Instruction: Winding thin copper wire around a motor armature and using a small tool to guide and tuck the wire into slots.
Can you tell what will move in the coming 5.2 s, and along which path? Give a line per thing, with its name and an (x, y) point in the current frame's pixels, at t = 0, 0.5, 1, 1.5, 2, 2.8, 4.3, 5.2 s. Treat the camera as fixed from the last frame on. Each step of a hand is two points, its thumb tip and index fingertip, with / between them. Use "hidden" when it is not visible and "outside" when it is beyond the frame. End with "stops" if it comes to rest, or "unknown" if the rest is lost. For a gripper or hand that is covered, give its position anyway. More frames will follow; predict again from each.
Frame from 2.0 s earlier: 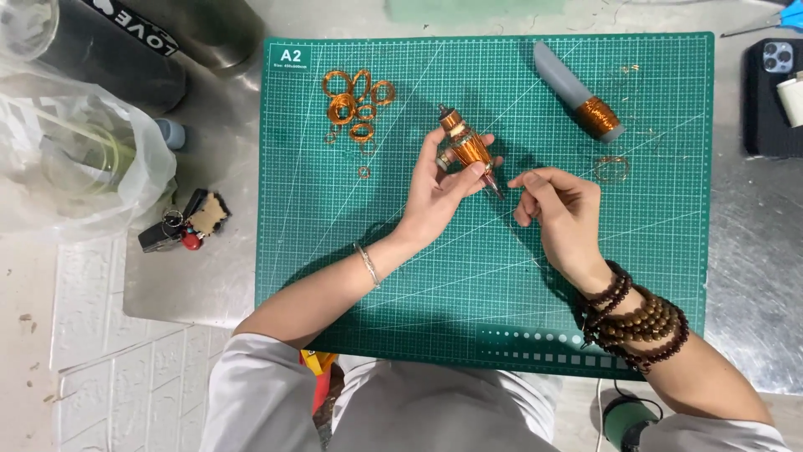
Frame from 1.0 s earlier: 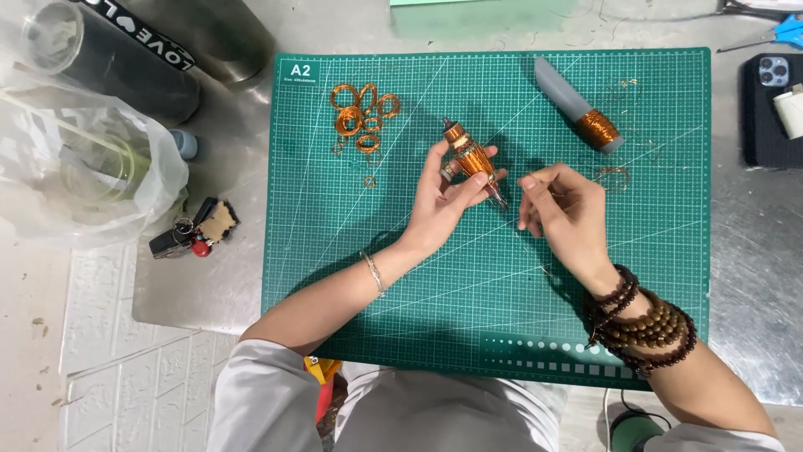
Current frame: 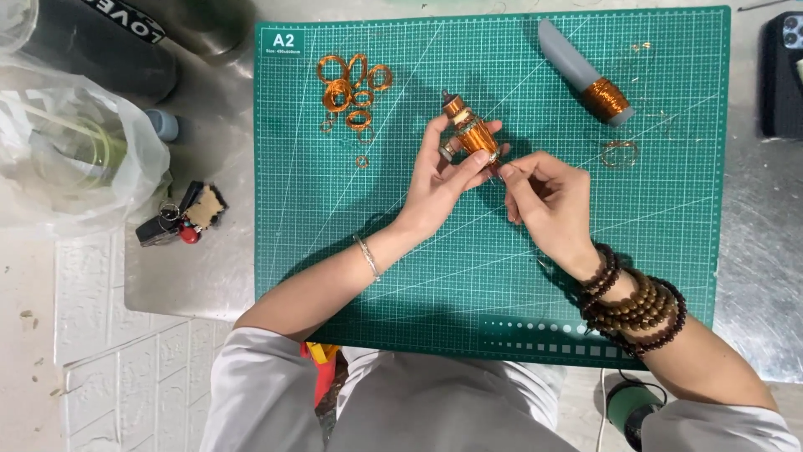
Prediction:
right hand: (508, 168)/(497, 182) (507, 168)/(498, 184) (503, 164)/(495, 177) (504, 159)/(502, 169) (512, 159)/(508, 169) (516, 157)/(507, 173) (505, 161)/(498, 180) (510, 169)/(510, 175)

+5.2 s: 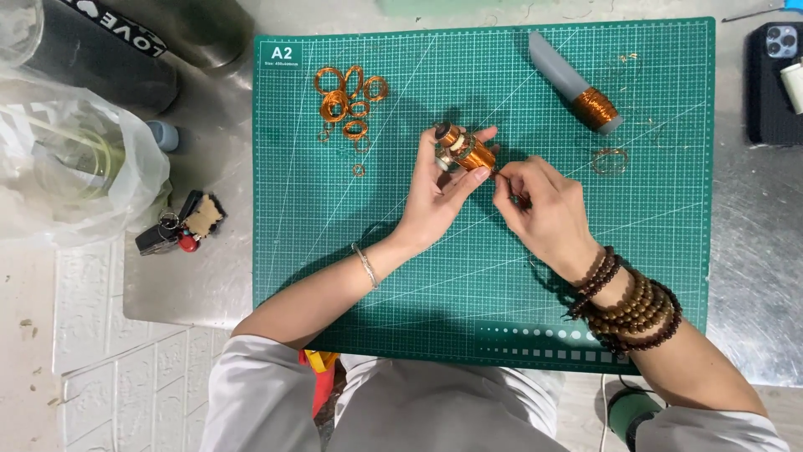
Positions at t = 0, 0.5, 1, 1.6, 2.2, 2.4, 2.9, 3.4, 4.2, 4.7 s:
copper-wound motor armature: (470, 153) (469, 152) (469, 152) (473, 154) (467, 150) (463, 154) (472, 142) (472, 142) (460, 146) (459, 127)
thin copper wire strand: (496, 173) (494, 173) (496, 172) (495, 172) (505, 202) (510, 171) (496, 181) (489, 189) (513, 175) (500, 197)
left hand: (484, 170)/(465, 132) (483, 170)/(466, 129) (484, 170)/(466, 131) (483, 171)/(465, 132) (483, 162)/(461, 129) (480, 166)/(454, 133) (494, 183)/(497, 175) (478, 182)/(474, 188) (466, 158)/(459, 127) (455, 132)/(453, 95)
right hand: (503, 176)/(502, 182) (503, 175)/(500, 180) (503, 175)/(501, 180) (502, 173)/(496, 179) (509, 171)/(503, 179) (515, 169)/(509, 177) (500, 184)/(496, 185) (497, 189)/(489, 196) (517, 171)/(505, 179) (526, 168)/(520, 179)

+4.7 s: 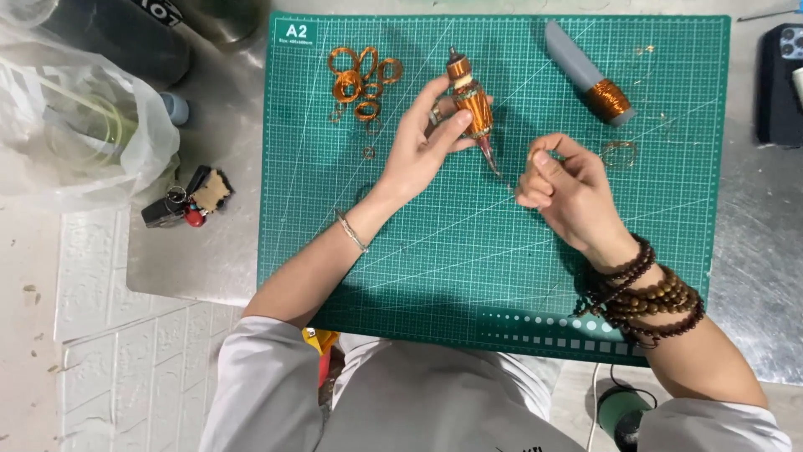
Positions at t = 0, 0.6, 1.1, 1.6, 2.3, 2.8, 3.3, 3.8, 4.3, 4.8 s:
copper-wound motor armature: (473, 110) (474, 117) (474, 117) (492, 136) (495, 140) (490, 141) stops
thin copper wire strand: (509, 183) (510, 187) (518, 182) (513, 166) (506, 170) (503, 170) (501, 169) (502, 169) (504, 171) (507, 165)
left hand: (468, 116)/(468, 79) (470, 116)/(476, 81) (474, 123)/(484, 86) (493, 147)/(495, 105) (495, 153)/(500, 113) (493, 155)/(496, 112) (491, 154)/(494, 111) (492, 154)/(492, 112) (490, 150)/(487, 106) (494, 154)/(491, 111)
right hand: (538, 155)/(531, 166) (537, 153)/(535, 162) (555, 144)/(553, 155) (519, 162)/(517, 173) (516, 167)/(509, 171) (513, 166)/(508, 169) (514, 163)/(514, 168) (510, 164)/(506, 176) stops

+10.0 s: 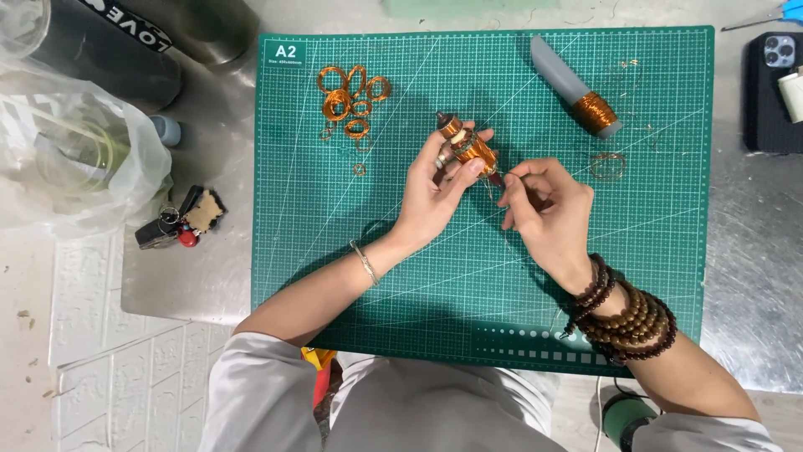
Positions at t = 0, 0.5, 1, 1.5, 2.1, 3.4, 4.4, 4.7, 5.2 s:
copper-wound motor armature: (473, 153) (477, 153) (478, 155) (475, 151) (488, 170) (496, 188) (488, 177) (489, 178) (488, 192)
thin copper wire strand: (498, 182) (496, 185) (495, 183) (493, 183) (501, 147) (565, 145) (526, 167) (503, 166) (511, 187)
left hand: (479, 163)/(472, 123) (482, 164)/(475, 123) (484, 167)/(477, 126) (482, 164)/(476, 125) (497, 184)/(500, 149) (470, 211)/(493, 168) (451, 179)/(442, 170) (453, 187)/(439, 188) (448, 192)/(428, 208)
right hand: (515, 177)/(510, 179) (508, 175)/(502, 183) (507, 179)/(498, 186) (502, 178)/(494, 185) (502, 141)/(500, 148) (596, 128)/(588, 131) (541, 156)/(522, 170) (518, 179)/(514, 179) (517, 192)/(530, 206)

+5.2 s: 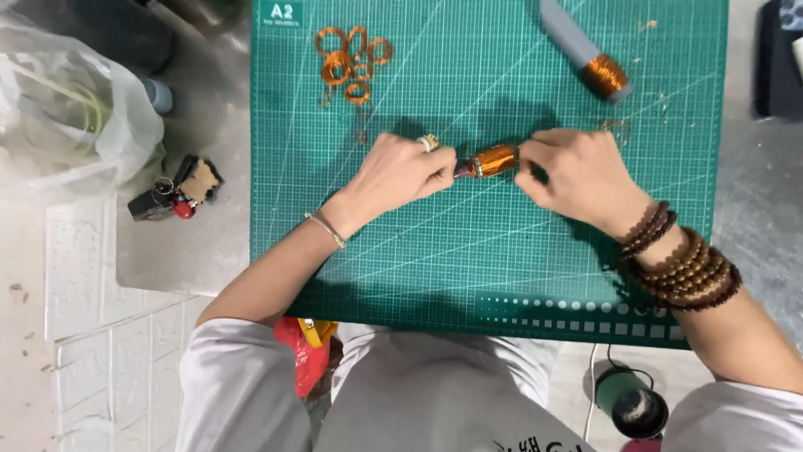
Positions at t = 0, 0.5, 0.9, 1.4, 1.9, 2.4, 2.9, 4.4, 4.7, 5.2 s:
copper-wound motor armature: (494, 161) (493, 159) (501, 159) (502, 153) (507, 142) (500, 132) (499, 132) (505, 126) (508, 134) (509, 136)
thin copper wire strand: (518, 156) (526, 154) (532, 148) (532, 146) (539, 128) (538, 104) (540, 94) (532, 106) stops
left hand: (453, 161)/(432, 178) (446, 166)/(429, 183) (420, 169)/(422, 179) (465, 177)/(450, 140) (498, 170)/(496, 135) (503, 171)/(496, 109) (501, 175)/(493, 108) (491, 159)/(492, 103) (494, 164)/(498, 114) (492, 164)/(499, 119)
right hand: (524, 160)/(537, 176) (532, 155)/(544, 174) (541, 148)/(552, 170) (537, 148)/(547, 157) (540, 132)/(544, 125) (548, 103)/(551, 87) (552, 79)/(552, 85) (542, 106)/(540, 83) (540, 103)/(540, 91) (540, 106)/(541, 84)

